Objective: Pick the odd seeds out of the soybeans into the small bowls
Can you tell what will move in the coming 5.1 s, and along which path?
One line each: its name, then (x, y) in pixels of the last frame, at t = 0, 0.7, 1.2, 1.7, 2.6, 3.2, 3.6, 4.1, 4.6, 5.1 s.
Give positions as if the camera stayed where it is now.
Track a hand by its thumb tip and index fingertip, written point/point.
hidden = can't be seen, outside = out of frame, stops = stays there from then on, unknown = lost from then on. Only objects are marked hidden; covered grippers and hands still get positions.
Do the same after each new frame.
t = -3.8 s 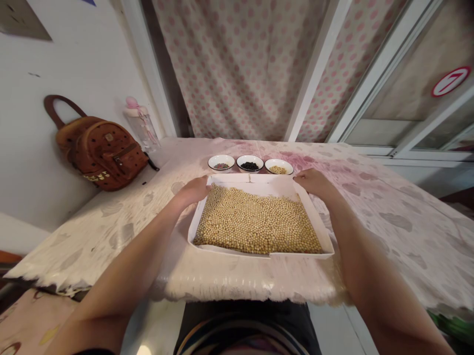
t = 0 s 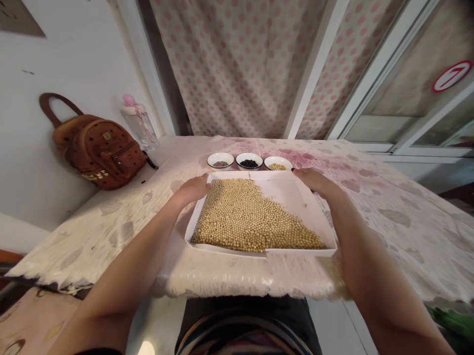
left hand: (211, 184)/(210, 179) (209, 184)/(207, 180) (210, 184)/(208, 180) (210, 184)/(208, 180) (210, 184)/(209, 180) (208, 177)/(207, 173) (219, 177)/(223, 178) (220, 180)/(224, 181) stops
right hand: (291, 172)/(292, 181) (290, 173)/(289, 182) (288, 173)/(290, 183) (288, 173)/(289, 183) (288, 173)/(287, 181) (292, 175)/(293, 177) (265, 190)/(265, 191) (265, 190)/(264, 191) (268, 190)/(267, 190) (272, 194)/(269, 195)

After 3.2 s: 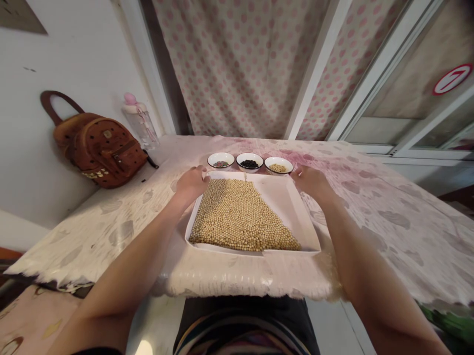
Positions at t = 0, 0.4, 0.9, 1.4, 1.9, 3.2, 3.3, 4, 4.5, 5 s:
left hand: (208, 177)/(207, 172) (220, 177)/(223, 178) (220, 179)/(225, 181) stops
right hand: (292, 175)/(293, 178) (265, 190)/(265, 192) (265, 191)/(264, 191) (268, 190)/(267, 190) (272, 195)/(269, 195) (291, 174)/(286, 171) (293, 174)/(285, 171) (296, 171)/(287, 168) (269, 189)/(253, 180) (269, 184)/(260, 184)

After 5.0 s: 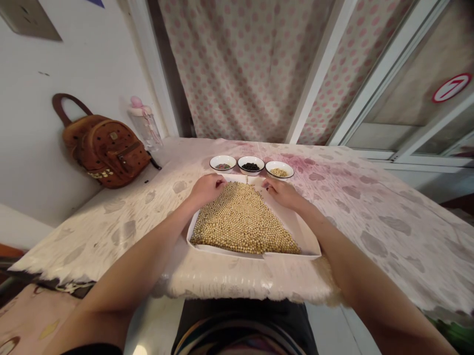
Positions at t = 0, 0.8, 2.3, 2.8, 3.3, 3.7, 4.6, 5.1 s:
right hand: (270, 188)/(261, 187) (277, 193)/(276, 194) (287, 183)/(286, 183) (281, 217)/(282, 213) (279, 210)/(280, 207) (283, 211)/(281, 209) (287, 175)/(286, 174) (267, 187)/(256, 184)

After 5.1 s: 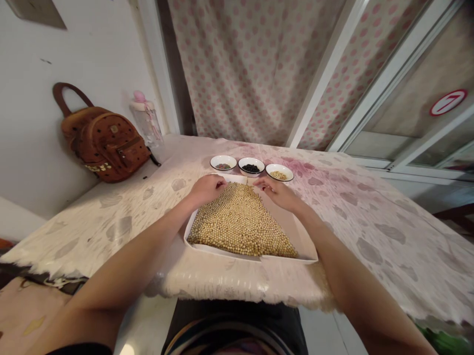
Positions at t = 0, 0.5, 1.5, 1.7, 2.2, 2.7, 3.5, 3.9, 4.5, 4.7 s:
right hand: (268, 190)/(256, 186) (270, 192)/(259, 188) (268, 198)/(268, 198) (269, 199)/(268, 200) (276, 187)/(273, 187) (297, 176)/(293, 174) (273, 196)/(265, 200) (271, 198)/(263, 202) (269, 199)/(267, 201) (272, 194)/(270, 195)

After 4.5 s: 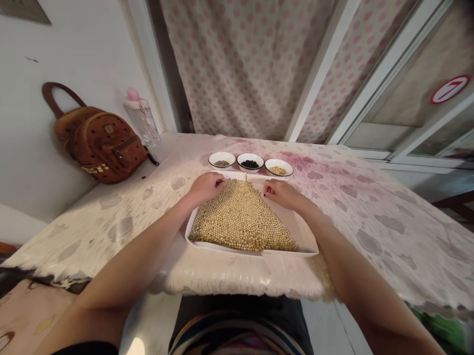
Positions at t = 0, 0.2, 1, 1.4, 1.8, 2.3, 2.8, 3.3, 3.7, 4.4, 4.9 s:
right hand: (268, 195)/(266, 196) (272, 189)/(270, 191) (279, 182)/(271, 184) (271, 190)/(260, 194) (269, 191)/(264, 192) (267, 197)/(263, 197) (266, 196)/(265, 197) (268, 196)/(267, 196) (284, 172)/(284, 172) (263, 183)/(251, 180) (268, 183)/(258, 181)

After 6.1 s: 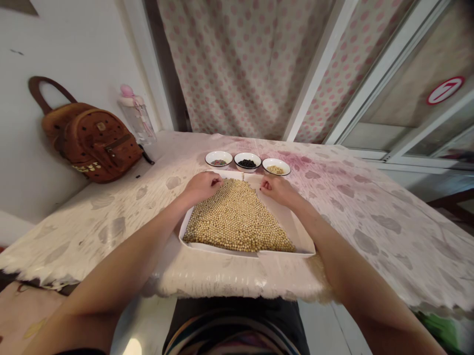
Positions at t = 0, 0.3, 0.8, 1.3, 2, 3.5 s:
right hand: (265, 187)/(264, 188) (284, 172)/(284, 172) (290, 170)/(285, 168) (263, 186)/(254, 185) (264, 191)/(260, 191) (270, 184)/(269, 185)

